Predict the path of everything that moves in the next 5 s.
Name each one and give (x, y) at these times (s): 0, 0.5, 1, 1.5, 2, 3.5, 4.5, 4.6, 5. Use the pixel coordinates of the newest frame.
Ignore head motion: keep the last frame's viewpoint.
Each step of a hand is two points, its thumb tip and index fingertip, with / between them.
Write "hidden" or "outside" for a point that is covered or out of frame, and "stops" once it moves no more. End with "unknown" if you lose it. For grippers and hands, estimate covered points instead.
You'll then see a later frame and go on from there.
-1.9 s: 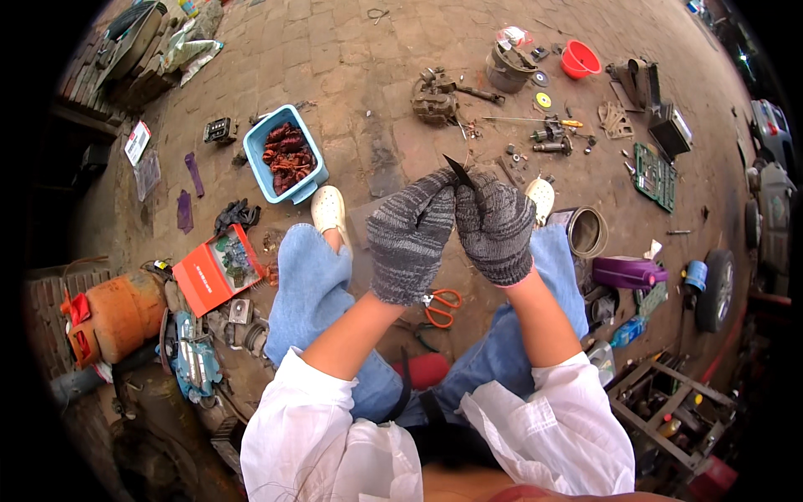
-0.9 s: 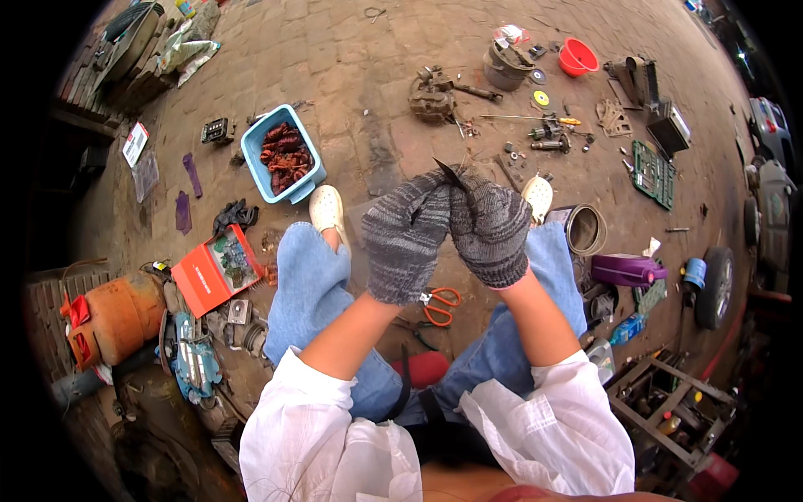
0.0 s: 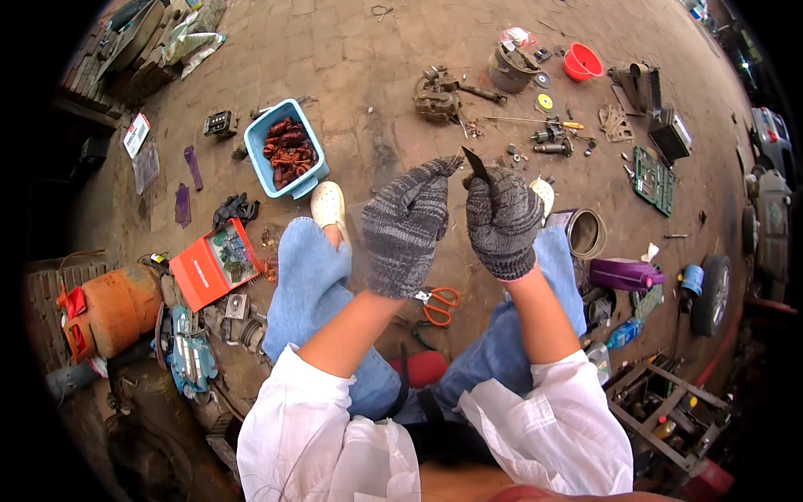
black utility knife blade: (477, 164) (451, 160) (455, 175) (527, 127) (522, 141) (524, 122) (468, 163) (458, 170) (517, 121)
short thin copper wire: (459, 161) (459, 160) (460, 159) (472, 163) (479, 175) (476, 162) (460, 154) (462, 154) (467, 150)
left hand: (440, 187)/(446, 175) (443, 186)/(448, 176) (440, 190)/(446, 176) (448, 193)/(461, 180) (456, 195)/(466, 187) (455, 186)/(463, 170) (441, 187)/(443, 167) (441, 186)/(443, 168) (440, 181)/(446, 161)
right hand: (473, 195)/(475, 174) (460, 178)/(469, 178) (457, 206)/(458, 185) (515, 150)/(507, 151) (490, 155)/(487, 149) (512, 145)/(505, 137) (474, 193)/(472, 167) (463, 204)/(460, 171) (508, 150)/(509, 143)

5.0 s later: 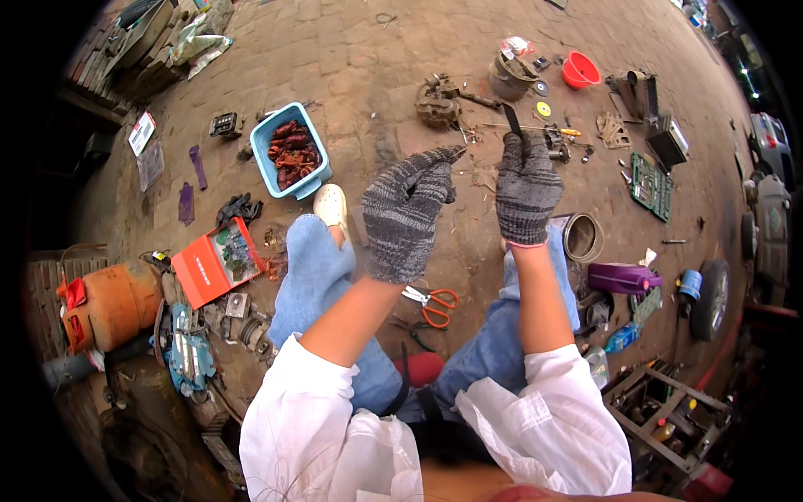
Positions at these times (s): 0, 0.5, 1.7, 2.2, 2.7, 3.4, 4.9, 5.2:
black utility knife blade: (513, 122) (527, 122) (557, 122) (445, 171) (511, 127) (530, 131) (446, 158) (476, 139)
short thin copper wire: (465, 148) (460, 150) (475, 165) (454, 143) (455, 147) (486, 171) (461, 155) (467, 156)
left hand: (441, 176)/(446, 158) (439, 179)/(445, 159) (453, 185)/(456, 169) (435, 176)/(439, 158) (434, 178)/(444, 159) (465, 195)/(475, 177) (436, 192)/(442, 173) (441, 187)/(451, 166)
right hand: (505, 149)/(506, 142) (511, 143)/(512, 140) (538, 134)/(530, 132) (452, 187)/(451, 172) (498, 146)/(499, 137) (500, 151)/(500, 142) (459, 181)/(462, 173) (482, 163)/(490, 160)

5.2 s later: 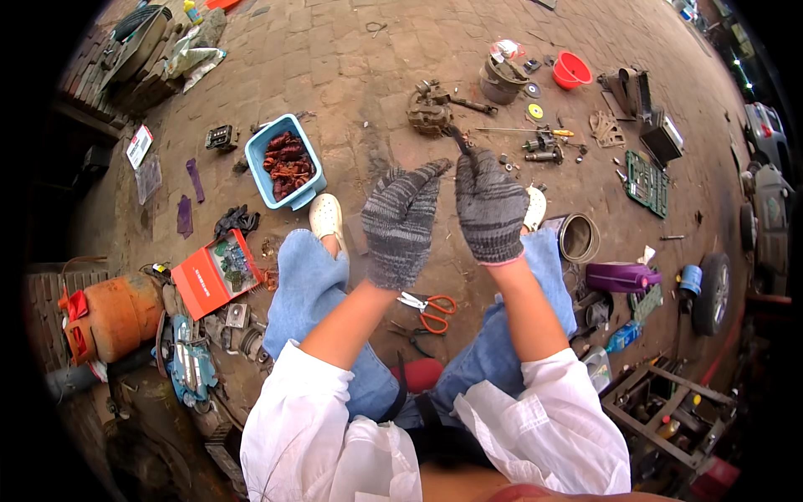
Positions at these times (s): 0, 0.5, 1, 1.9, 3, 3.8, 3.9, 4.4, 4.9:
black utility knife blade: (462, 144) (495, 128) (521, 131) (580, 138) (493, 148) (475, 140) (484, 135) (481, 135) (429, 168)
short thin copper wire: (452, 162) (459, 165) (470, 165) (447, 171) hidden (453, 177) (461, 180) (453, 171) hidden
left hand: (428, 194)/(436, 173) (431, 195)/(437, 177) (441, 198)/(449, 181) (432, 189)/(434, 176) (384, 157)/(367, 114) (438, 195)/(439, 180) (441, 198)/(445, 183) (437, 191)/(439, 179) (422, 189)/(424, 178)
right hand: (469, 168)/(477, 165) (489, 158)/(494, 155) (490, 147)/(487, 145) (546, 140)/(544, 135) (479, 173)/(480, 169) (457, 161)/(453, 158) (464, 160)/(461, 158) (472, 162)/(468, 157) (446, 195)/(444, 173)

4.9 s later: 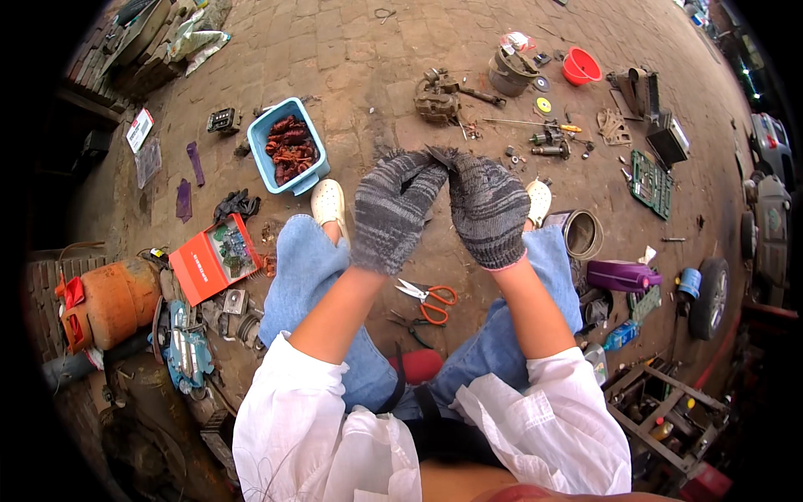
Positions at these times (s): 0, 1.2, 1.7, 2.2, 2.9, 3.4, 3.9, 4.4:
black utility knife blade: (440, 157) (438, 158) (445, 146) (448, 150) (559, 120) (457, 170) (459, 169) hidden
left hand: (433, 178)/(435, 166) (427, 182)/(423, 171) (434, 176)/(435, 163) (437, 182)/(438, 168) (444, 190)/(451, 172) (438, 197)/(446, 178) (442, 192)/(441, 175) (458, 209)/(467, 194)
right hand: (456, 185)/(456, 162) (444, 180)/(450, 170) (452, 169)/(453, 164) (452, 174)/(459, 163) (542, 141)/(533, 148) (455, 193)/(472, 173) (456, 189)/(474, 176) (474, 179)/(476, 170)

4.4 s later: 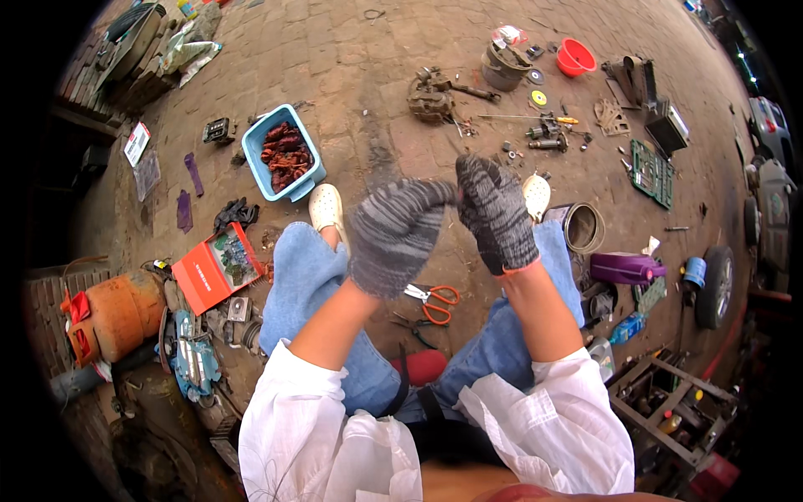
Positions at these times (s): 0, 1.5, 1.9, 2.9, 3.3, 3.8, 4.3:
black utility knife blade: hidden (484, 172) (490, 169) (435, 178) (435, 174) (485, 131) (450, 181)
short thin copper wire: hidden (453, 160) (463, 173) hidden hidden hidden hidden
left hand: (447, 211)/(456, 195) (429, 185)/(434, 159) (442, 192)/(452, 179) (421, 189)/(425, 173) (422, 192)/(432, 180) (462, 233)/(472, 219) (423, 188)/(433, 168)
right hand: (465, 178)/(467, 169) (476, 177)/(475, 158) (474, 174)/(475, 156) (439, 194)/(455, 182) (437, 194)/(454, 183) (483, 162)/(482, 163) (452, 198)/(468, 184)

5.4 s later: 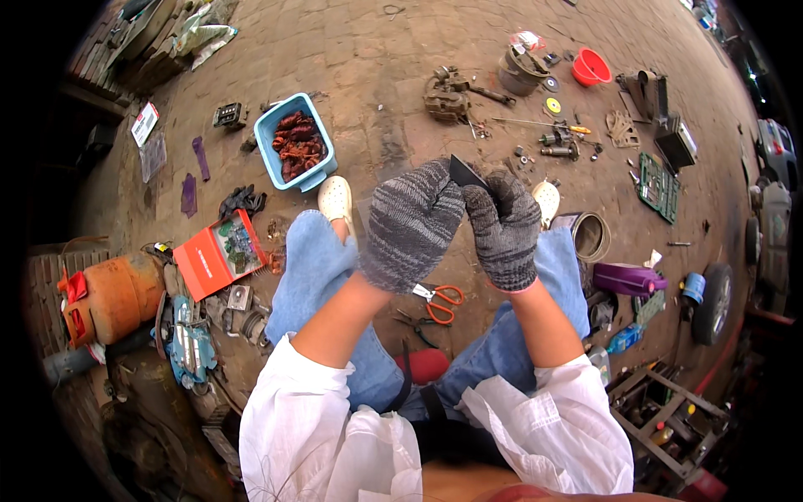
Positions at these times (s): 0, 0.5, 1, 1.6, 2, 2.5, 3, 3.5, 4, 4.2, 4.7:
black utility knife blade: (467, 174) (536, 116) (510, 138) (537, 139) (520, 135) (442, 174) (553, 121) (452, 178) (473, 143) (556, 116) (523, 130)
short thin copper wire: hidden (490, 183) (470, 166) (481, 179) (460, 154) (466, 165) (483, 173) (472, 138) (476, 134) (484, 144) (491, 179)
left hand: (454, 196)/(450, 201) (468, 198)/(483, 190) (450, 189)/(460, 174) (458, 195)/(467, 181) (445, 180)/(454, 166) (441, 184)/(454, 166) (461, 198)/(474, 172) (446, 183)/(469, 159) (459, 172)/(474, 147) (471, 195)/(480, 164) (472, 203)/(478, 189)
right hand: (466, 190)/(468, 189) (551, 132)/(538, 145) (486, 166)/(483, 157) (497, 153)/(487, 153) (504, 157)/(486, 156) (457, 193)/(455, 182) (524, 153)/(521, 142) (466, 195)/(465, 180) (478, 170)/(482, 164) (546, 133)/(529, 138) (493, 150)/(491, 150)

